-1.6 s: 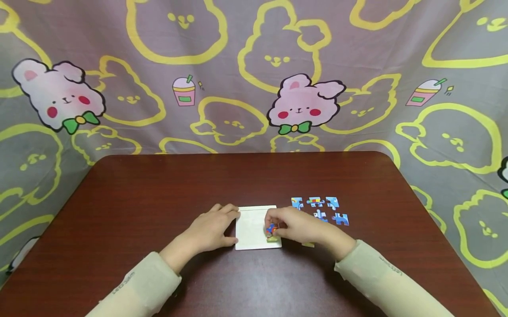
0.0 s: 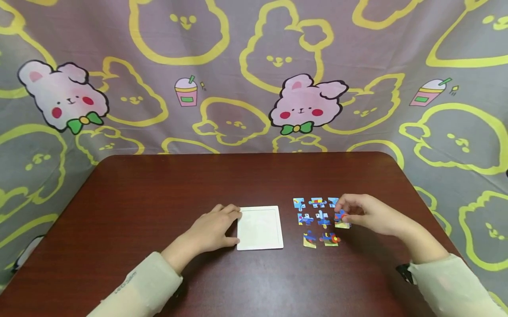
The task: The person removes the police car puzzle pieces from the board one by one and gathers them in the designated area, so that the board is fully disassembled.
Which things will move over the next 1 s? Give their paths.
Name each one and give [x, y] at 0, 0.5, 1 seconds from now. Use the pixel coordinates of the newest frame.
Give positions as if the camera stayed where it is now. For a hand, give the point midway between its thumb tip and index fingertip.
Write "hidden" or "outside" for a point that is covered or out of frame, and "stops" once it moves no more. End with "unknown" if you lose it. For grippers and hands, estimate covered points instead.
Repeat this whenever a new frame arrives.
blue, red and yellow puzzle piece: [342, 219] [352, 230] [353, 237]
right hand: [340, 217] [351, 228] [349, 234]

